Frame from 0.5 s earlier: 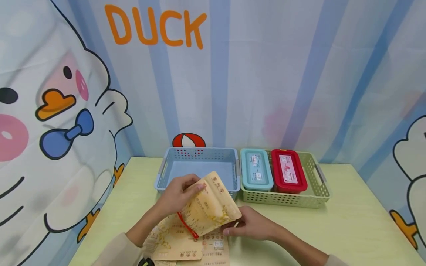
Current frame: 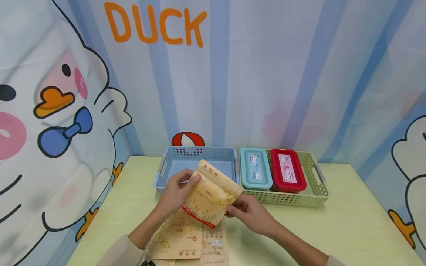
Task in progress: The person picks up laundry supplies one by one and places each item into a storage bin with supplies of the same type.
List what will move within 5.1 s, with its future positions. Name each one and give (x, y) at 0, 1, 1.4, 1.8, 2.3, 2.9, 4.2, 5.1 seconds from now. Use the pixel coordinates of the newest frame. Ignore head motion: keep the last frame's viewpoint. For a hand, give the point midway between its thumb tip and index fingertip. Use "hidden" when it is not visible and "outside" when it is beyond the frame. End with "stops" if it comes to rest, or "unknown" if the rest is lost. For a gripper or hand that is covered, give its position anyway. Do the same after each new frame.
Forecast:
tan pouch with red stripe: (211, 194) (218, 163) (219, 144) (218, 139) (215, 151) (214, 162) (215, 171) (215, 172)
left hand: (201, 175) (199, 163) (200, 148) (199, 143) (198, 149) (201, 159) (207, 168) (208, 171)
right hand: (223, 199) (234, 163) (236, 143) (234, 136) (231, 143) (224, 153) (214, 165) (214, 165)

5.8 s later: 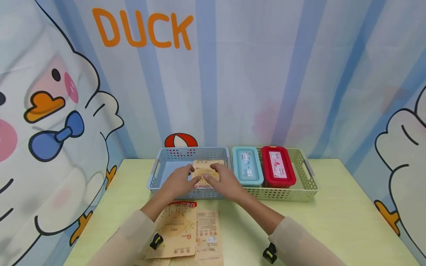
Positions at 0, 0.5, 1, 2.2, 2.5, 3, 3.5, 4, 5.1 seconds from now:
tan pouch with red stripe: (174, 230) (174, 230) (174, 230) (174, 229) (174, 229) (173, 228) (172, 227) (171, 217) (178, 190)
left hand: (199, 172) (196, 187) (179, 207) (161, 225) (162, 221) (161, 219) (161, 219) (160, 211) (165, 192)
right hand: (207, 168) (200, 182) (194, 202) (194, 223) (193, 225) (193, 218) (195, 220) (192, 212) (200, 191)

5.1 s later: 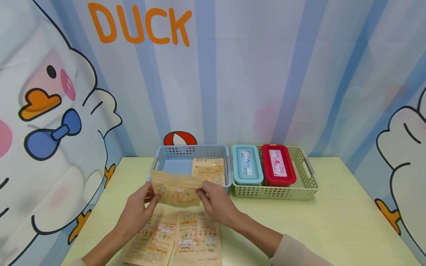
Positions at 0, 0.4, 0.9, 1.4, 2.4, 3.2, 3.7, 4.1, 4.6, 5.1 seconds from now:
tan pouch with red stripe: (177, 189) (181, 175) (186, 158) (188, 149) (186, 148) (178, 155) (176, 163) (177, 167) (177, 170) (177, 171)
left hand: (164, 191) (166, 175) (171, 161) (171, 153) (168, 149) (166, 152) (169, 157) (174, 161) (175, 165) (176, 168)
right hand: (199, 190) (200, 175) (211, 155) (212, 149) (205, 146) (199, 148) (193, 153) (188, 161) (187, 164) (188, 165)

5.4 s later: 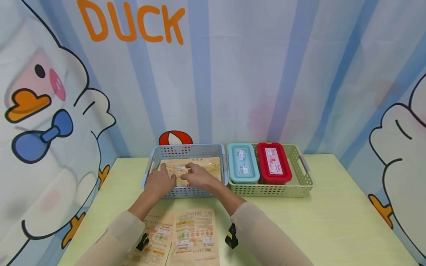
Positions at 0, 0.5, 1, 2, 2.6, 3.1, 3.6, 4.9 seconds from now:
left hand: (172, 168) (172, 168) (172, 167) (180, 163) (183, 171) (186, 191) (183, 214) (181, 227)
right hand: (185, 167) (185, 167) (184, 167) (187, 158) (191, 160) (197, 172) (203, 194) (212, 218)

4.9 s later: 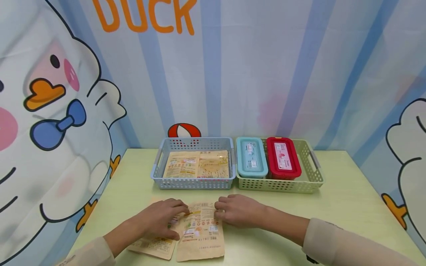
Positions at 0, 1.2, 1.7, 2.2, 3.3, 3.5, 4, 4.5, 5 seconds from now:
tan pouch with red stripe: (200, 230) (198, 209) (200, 188) (199, 168) (207, 130) (206, 125) (203, 123) (206, 130) (205, 136)
left hand: (188, 218) (187, 204) (186, 188) (188, 174) (191, 139) (191, 136) (190, 132) (192, 134) (192, 139)
right hand: (219, 211) (222, 200) (224, 188) (225, 172) (231, 134) (229, 131) (224, 131) (223, 132) (222, 136)

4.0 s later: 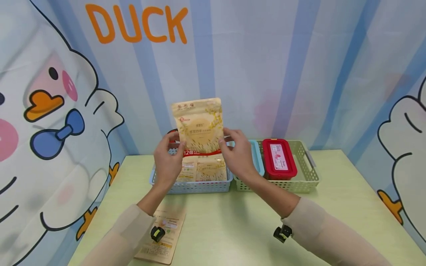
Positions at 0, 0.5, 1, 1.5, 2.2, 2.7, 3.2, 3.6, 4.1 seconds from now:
tan pouch with red stripe: (199, 127) (202, 134) (202, 140) (204, 151) (206, 157) (208, 161) (209, 164) stops
left hand: (186, 136) (188, 138) (189, 144) (193, 154) (196, 160) (199, 164) (199, 163) (200, 161) (195, 161)
right hand: (220, 134) (219, 135) (218, 139) (216, 148) (212, 157) (210, 161) (209, 161) (210, 159) (207, 159)

